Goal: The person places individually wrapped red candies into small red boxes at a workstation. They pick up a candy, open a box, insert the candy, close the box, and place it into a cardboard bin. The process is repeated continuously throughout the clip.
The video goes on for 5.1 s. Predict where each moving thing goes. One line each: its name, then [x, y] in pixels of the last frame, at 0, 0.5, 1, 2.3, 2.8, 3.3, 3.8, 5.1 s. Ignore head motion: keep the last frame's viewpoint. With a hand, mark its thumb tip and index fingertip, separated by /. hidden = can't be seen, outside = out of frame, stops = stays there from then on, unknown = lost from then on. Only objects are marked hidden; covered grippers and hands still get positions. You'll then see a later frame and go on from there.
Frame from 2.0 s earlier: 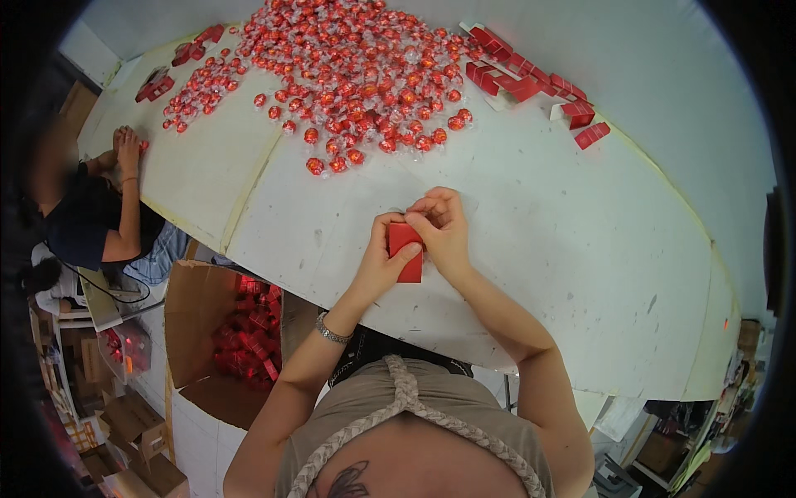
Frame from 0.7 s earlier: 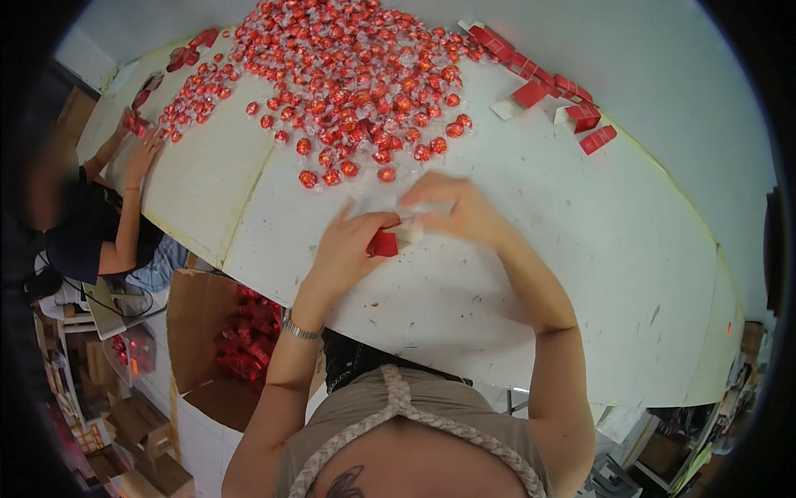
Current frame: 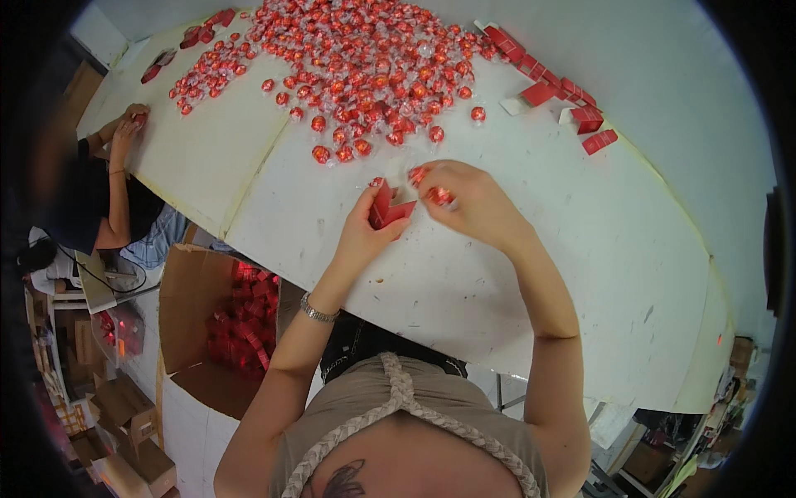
small red box: [391, 209] [400, 225] [401, 230] hidden hidden hidden hidden hidden
small red box: [536, 95] [536, 95] [536, 95] [543, 92] [415, 233] [376, 230] [399, 248] [423, 246]
pair of red wrapped candies: hidden hidden hidden hidden hidden [450, 174] [461, 242] hidden
left hand: [407, 221]/[390, 190] [417, 231]/[409, 199] [413, 229]/[390, 184] [274, 276]/[259, 259] [404, 249]/[409, 202] [399, 255]/[373, 213] [414, 252]/[393, 220] [428, 246]/[409, 212]
right hand: [435, 192]/[437, 180] [415, 213]/[410, 174] [415, 206]/[418, 183] [521, 111]/[531, 99] [431, 210]/[420, 195] [440, 184]/[449, 159] [456, 250]/[463, 230] [431, 215]/[426, 208]

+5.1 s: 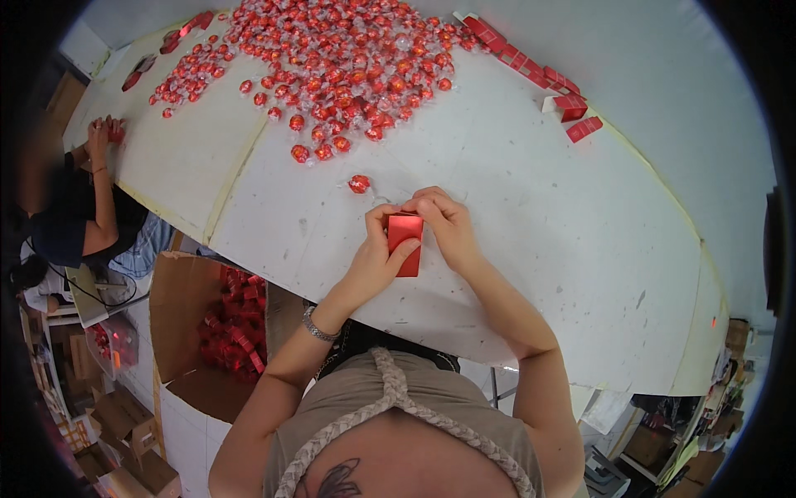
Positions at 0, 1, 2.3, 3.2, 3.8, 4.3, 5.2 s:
small red box: [583, 128] [550, 122] [378, 214] [391, 231] [377, 244] hidden hidden
small red box: [570, 107] [547, 90] [464, 65] [464, 65] [464, 65] [450, 67] [352, 207]
red wrapped candy: [359, 184] [359, 184] [390, 177] hidden hidden hidden hidden
red wrapped candy: hidden hidden hidden [384, 158] [384, 158] [384, 158] [376, 195]
left hand: [412, 241]/[392, 208] [333, 244]/[318, 211] [389, 222]/[380, 191] [404, 227]/[387, 199] [390, 246]/[367, 207] [311, 241]/[286, 202] [377, 216]/[354, 188]
right hand: [413, 210]/[408, 203] [539, 140]/[563, 126] [390, 191]/[389, 158] [395, 204]/[397, 195] [389, 219]/[376, 217] [461, 91]/[455, 83] [367, 200]/[383, 182]

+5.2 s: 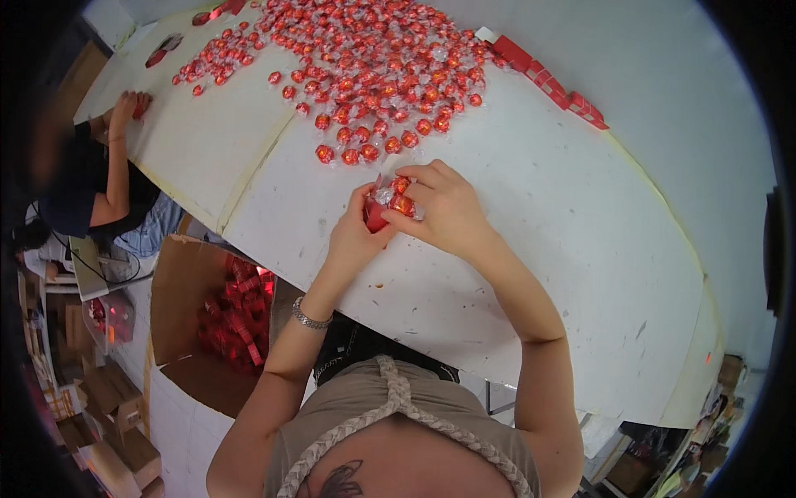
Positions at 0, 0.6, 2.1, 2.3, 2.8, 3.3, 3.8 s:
small red box: [377, 214] [400, 229] [392, 249] hidden hidden hidden hidden
small red box: [511, 52] [511, 52] [511, 52] [511, 52] [390, 154] [377, 212] [402, 245]
red wrapped candy: [402, 204] [417, 198] hidden hidden hidden hidden hidden
pair of red wrapped candies: hidden hidden hidden hidden hidden [470, 166] [418, 195]
left hand: [397, 224]/[376, 193] [421, 243]/[389, 185] [384, 249]/[376, 218] [240, 269]/[228, 255] [391, 184]/[366, 154] [382, 220]/[373, 197] [416, 246]/[409, 219]
right hand: [392, 209]/[409, 192] [412, 215]/[416, 191] [407, 214]/[394, 212] [481, 81]/[494, 64] [412, 183]/[409, 154] [453, 176]/[464, 154] [418, 203]/[421, 186]

